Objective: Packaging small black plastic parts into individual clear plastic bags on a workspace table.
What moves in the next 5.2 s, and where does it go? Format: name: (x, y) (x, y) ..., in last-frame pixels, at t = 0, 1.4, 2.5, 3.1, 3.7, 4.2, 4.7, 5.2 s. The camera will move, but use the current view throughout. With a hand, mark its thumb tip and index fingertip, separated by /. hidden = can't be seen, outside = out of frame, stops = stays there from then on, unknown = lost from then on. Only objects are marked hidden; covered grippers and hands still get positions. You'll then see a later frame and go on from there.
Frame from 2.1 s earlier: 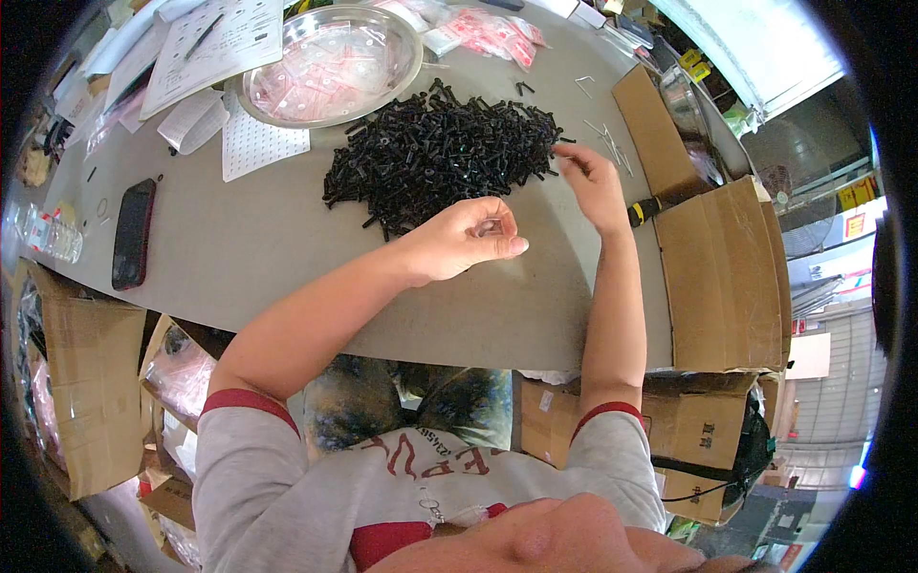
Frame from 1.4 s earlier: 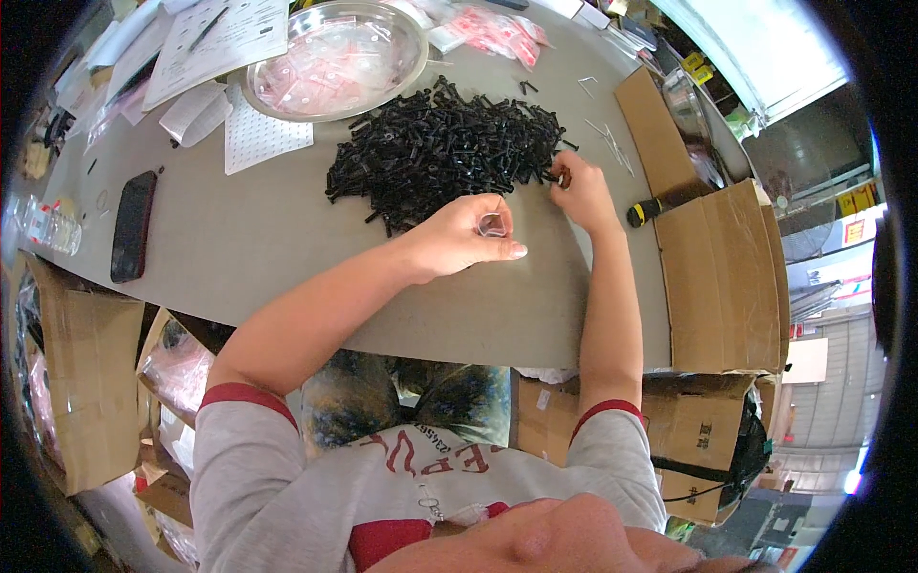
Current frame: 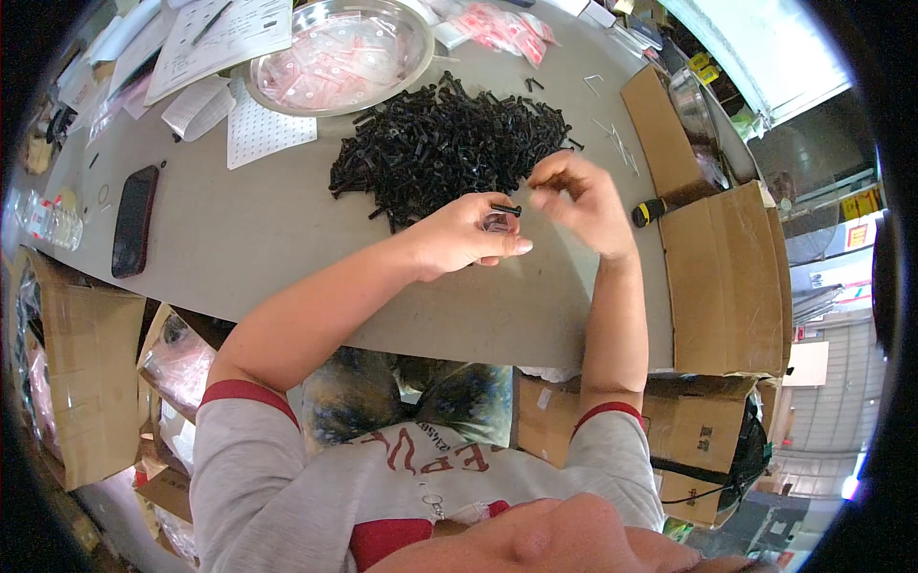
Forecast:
small clear zip bag: (496, 223) (496, 223) (509, 210) (507, 205) (627, 149) hidden hidden hidden
left hand: (529, 248)/(514, 236) (522, 252)/(514, 239) (512, 193)/(509, 193) (502, 188)/(502, 194) (506, 191)/(500, 190) (501, 204)/(498, 192) (514, 186)/(503, 157) (482, 153)/(450, 124)
right hand: (533, 197)/(540, 185) (526, 217)/(526, 194) (527, 205)/(535, 201) (531, 200)/(532, 192) (647, 165)/(646, 162) (674, 157)/(680, 150) (497, 109)/(496, 99) (377, 88)/(357, 45)

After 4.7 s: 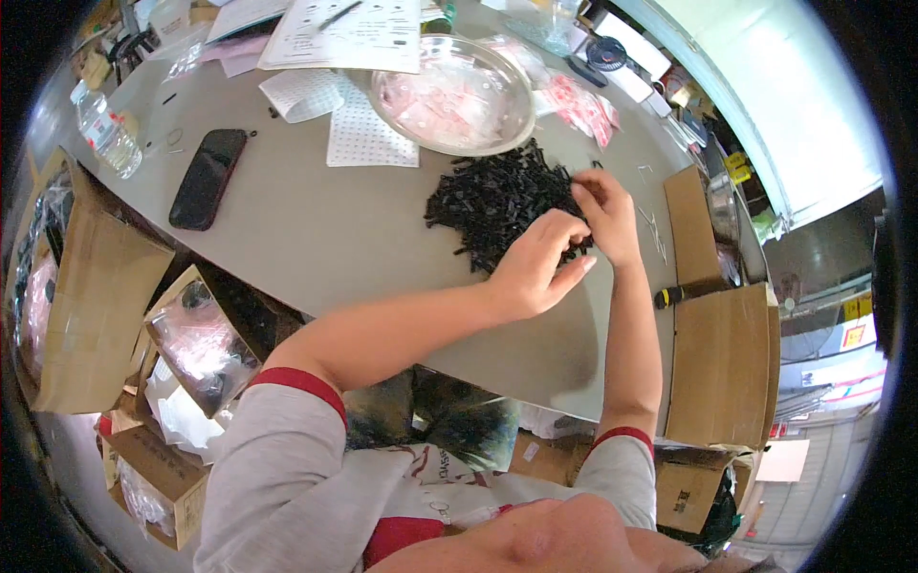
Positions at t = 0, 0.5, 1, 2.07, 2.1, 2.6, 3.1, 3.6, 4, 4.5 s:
bunch of clear zip bags: hidden (451, 115) (525, 87) (590, 267) (591, 269) (609, 265) stops
small clear zip bag: hidden hidden hidden hidden hidden (567, 271) (555, 246) (548, 238) (554, 274) (547, 234)
few black screws: hidden hidden hidden hidden hidden hidden (532, 305) (537, 300) (590, 277) hidden
left hand: (585, 259)/(584, 234) (575, 229)/(560, 200) (581, 231)/(575, 209) (566, 258)/(569, 235) (567, 261)/(571, 238) (572, 272)/(576, 257) (559, 217)/(557, 222) (569, 236)/(561, 237) (564, 301)/(560, 282) (570, 213)/(563, 214)
right hand: (577, 188)/(577, 178) (472, 135)/(462, 89) (551, 108)/(549, 91) (624, 265)/(624, 257) (622, 265)/(622, 256) (572, 276)/(575, 266) (538, 312)/(537, 303) (546, 309)/(547, 296) (582, 287)/(597, 275) (538, 298)/(541, 285)

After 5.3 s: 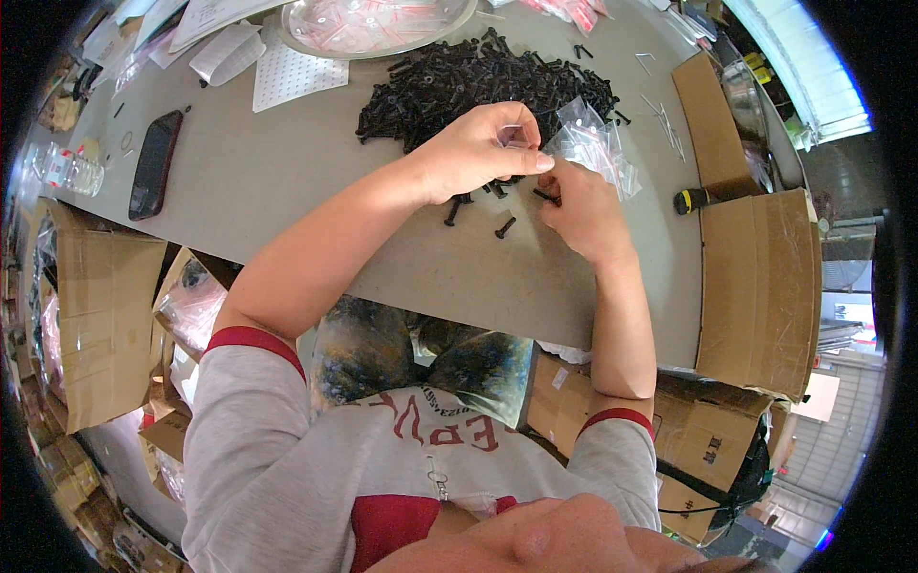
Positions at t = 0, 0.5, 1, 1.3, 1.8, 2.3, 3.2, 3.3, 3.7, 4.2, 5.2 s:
small clear zip bag: (514, 138) (529, 178) (501, 116) (494, 107) (518, 144) (504, 135) (526, 177) (525, 177) (529, 180) (552, 178) (544, 173)
few black screws: (546, 196) (560, 165) hidden hidden hidden hidden hidden hidden hidden hidden hidden
few black screws: hidden hidden (529, 221) (509, 185) (569, 160) hidden hidden hidden hidden hidden hidden
left hand: (550, 164)/(532, 154) (550, 212)/(543, 192) (543, 124)/(531, 122) (538, 122)/(523, 117) (546, 172)/(535, 163) (539, 113)/(532, 129) (565, 215)/(557, 187) (563, 221)/(553, 191) (565, 224)/(553, 199) (558, 164)/(556, 162) (539, 158)/(536, 158)
right hand: (550, 201)/(551, 183) (553, 179)/(572, 164) (536, 226)/(527, 204) (515, 192)/(511, 172) (575, 170)/(579, 144) (534, 191)/(535, 169) (555, 197)/(560, 175) (551, 201)/(545, 181) (545, 204)/(541, 185) (562, 165)/(567, 164) (563, 179)/(574, 168)

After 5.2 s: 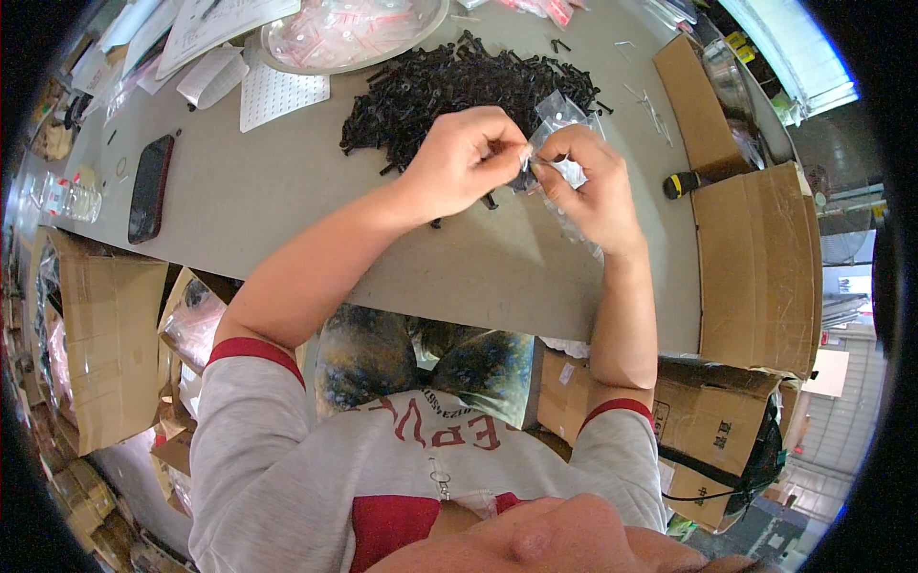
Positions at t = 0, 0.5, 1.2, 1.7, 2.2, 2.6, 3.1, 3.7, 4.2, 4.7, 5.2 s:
small clear zip bag: hidden hidden hidden (547, 165) (523, 144) (508, 125) (488, 117) (515, 167) (473, 115) (501, 148) (485, 121)
few black screws: hidden hidden hidden hidden hidden hidden (504, 191) (531, 156) hidden hidden hidden
few black screws: hidden hidden hidden hidden hidden hidden hidden hidden (506, 177) (555, 140) hidden
left hand: (519, 153)/(516, 153) (525, 135)/(520, 138) (522, 150)/(515, 137) (524, 164)/(521, 148) (512, 131)/(512, 127) (487, 99)/(490, 92) (503, 103)/(503, 101) (541, 197)/(521, 182) (501, 89)/(500, 98) (529, 180)/(514, 168) (523, 122)/(515, 125)
right hand: (544, 172)/(554, 160) (567, 169)/(575, 167) (623, 194)/(629, 181) (587, 174)/(595, 185) (535, 164)/(543, 178) (533, 170)/(548, 161) (515, 193)/(518, 191) (535, 164)/(548, 148) (502, 186)/(508, 169) (552, 158)/(559, 138) (527, 187)/(531, 173)

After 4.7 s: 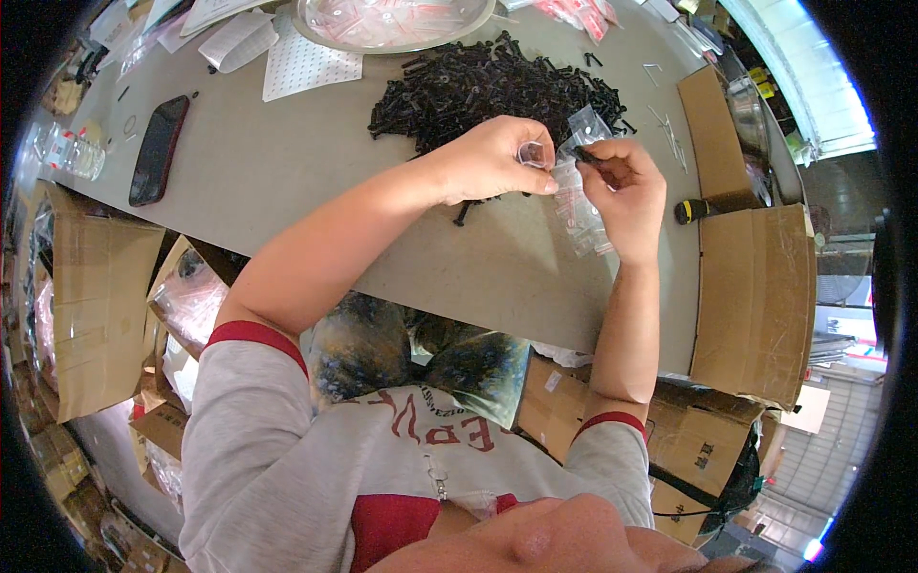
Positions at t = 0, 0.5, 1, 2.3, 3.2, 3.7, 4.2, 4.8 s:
small clear zip bag: (532, 155) (522, 126) (519, 124) (506, 97) (535, 186) (537, 187) (537, 185) (548, 171)
left hand: (556, 190)/(542, 176) (561, 133)/(550, 135) (560, 137)/(546, 135) (544, 106)/(536, 111) (560, 229)/(560, 200) (570, 228)/(560, 211) (561, 233)/(561, 201) (566, 205)/(556, 187)
right hand: (578, 171)/(588, 154) (549, 196)/(554, 183) (538, 194)/(532, 175) (520, 198)/(516, 184) (559, 201)/(549, 180) (558, 202)/(555, 180) (556, 203)/(553, 177) (563, 186)/(561, 174)

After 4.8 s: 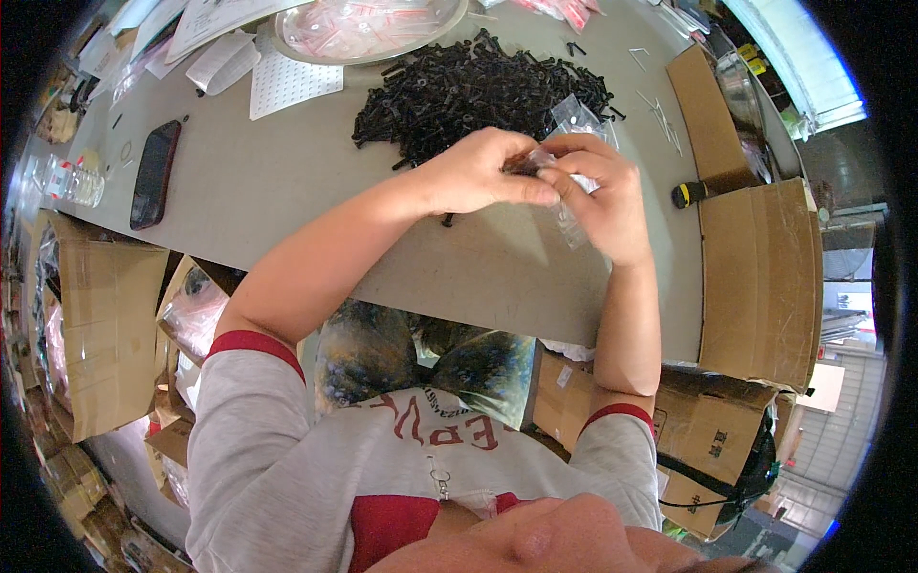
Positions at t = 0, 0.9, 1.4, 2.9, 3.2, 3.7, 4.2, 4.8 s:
small clear zip bag: (534, 165) (536, 168) (593, 147) hidden hidden hidden hidden hidden
small clear zip bag: hidden hidden hidden (531, 140) (525, 112) (517, 135) (512, 156) (489, 97)
few black screws: hidden hidden hidden hidden (501, 175) (556, 144) hidden hidden
left hand: (554, 197)/(544, 180) (538, 150)/(533, 145) (527, 133)/(520, 127) (531, 126)/(530, 131) (517, 105)/(521, 92) (540, 142)/(540, 134) (550, 183)/(536, 172) (523, 102)/(514, 91)
right hand: (550, 178)/(546, 166) (547, 170)/(555, 160) (621, 146)/(620, 149) (549, 136)/(554, 147) (504, 183)/(509, 171) (550, 163)/(556, 134) (548, 150)/(552, 131) (508, 185)/(514, 176)

